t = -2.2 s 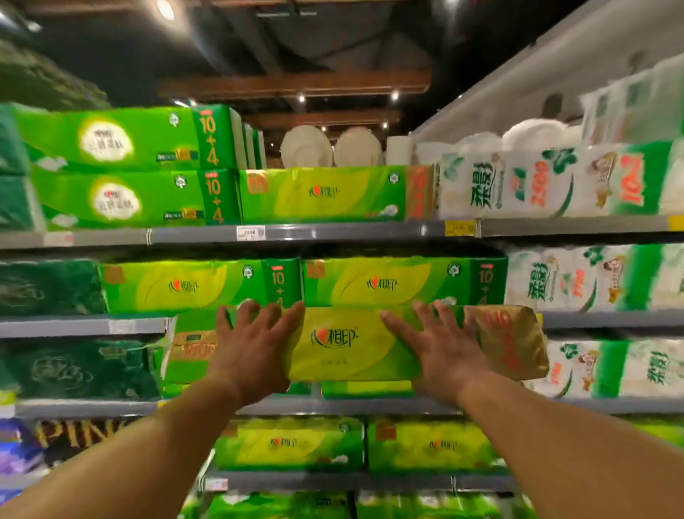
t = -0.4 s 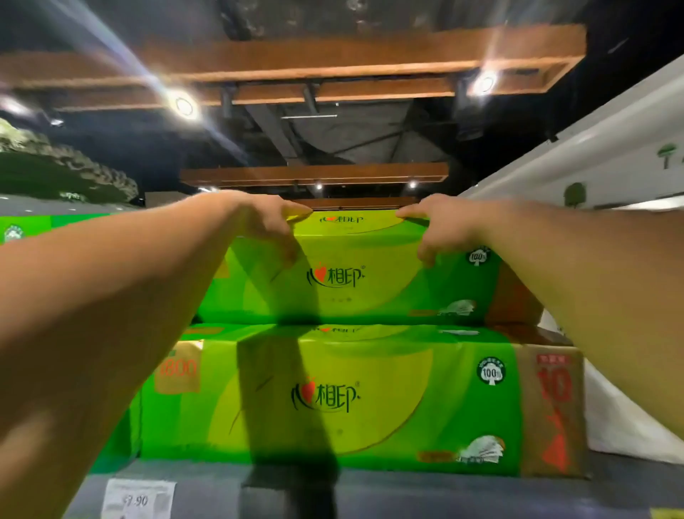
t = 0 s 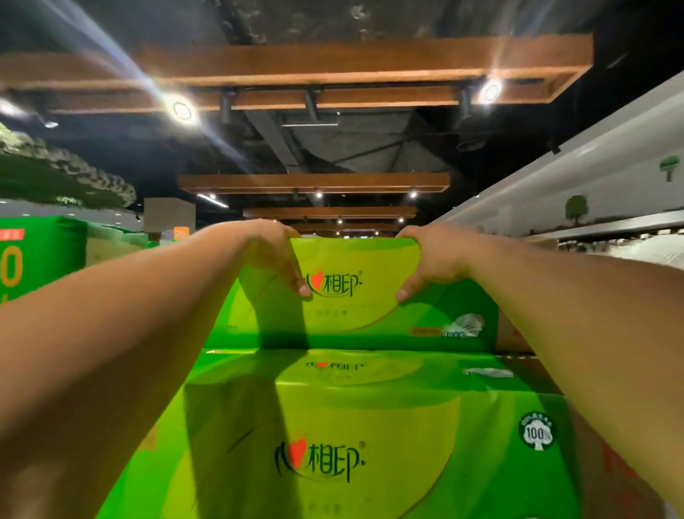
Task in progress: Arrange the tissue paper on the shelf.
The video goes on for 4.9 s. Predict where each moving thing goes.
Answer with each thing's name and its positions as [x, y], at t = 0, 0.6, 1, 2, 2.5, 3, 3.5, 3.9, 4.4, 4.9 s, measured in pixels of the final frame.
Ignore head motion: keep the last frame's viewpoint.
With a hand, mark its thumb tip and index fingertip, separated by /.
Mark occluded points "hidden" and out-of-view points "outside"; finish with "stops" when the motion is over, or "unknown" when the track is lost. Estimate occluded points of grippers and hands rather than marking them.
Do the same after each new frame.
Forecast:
right hand: [394, 300]/[393, 242] [393, 292]/[401, 228] [367, 317]/[398, 221] unknown

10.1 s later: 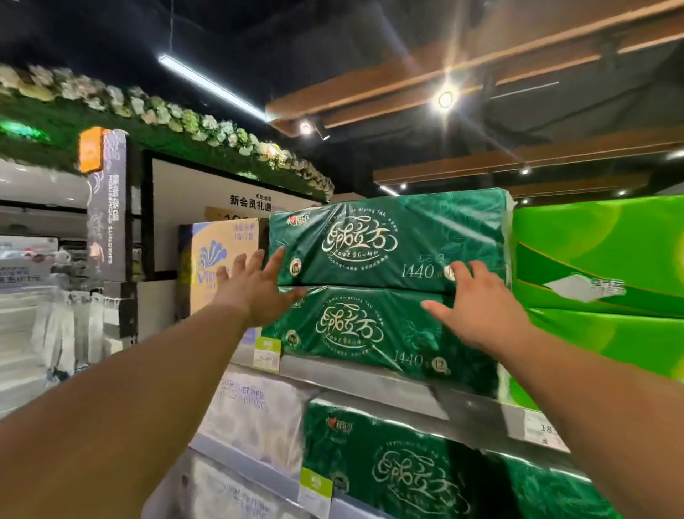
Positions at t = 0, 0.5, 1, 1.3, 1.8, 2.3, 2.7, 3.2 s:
dark green tissue pack: [383, 242] [371, 242] [369, 244] [359, 225] [371, 252] [360, 251] [351, 253] [329, 255]
left hand: [304, 285]/[279, 242] [276, 254]/[254, 268] [290, 247]/[270, 262] [273, 213]/[257, 222] [289, 197]/[273, 212] [320, 225]/[309, 218] [360, 257]/[341, 212] [371, 311]/[355, 258]
right hand: [425, 298]/[459, 264] [445, 259]/[501, 241] [459, 228]/[515, 256] [461, 230]/[478, 233] [458, 194]/[481, 197] [406, 223]/[444, 220] [374, 257]/[396, 219] [430, 315]/[470, 279]

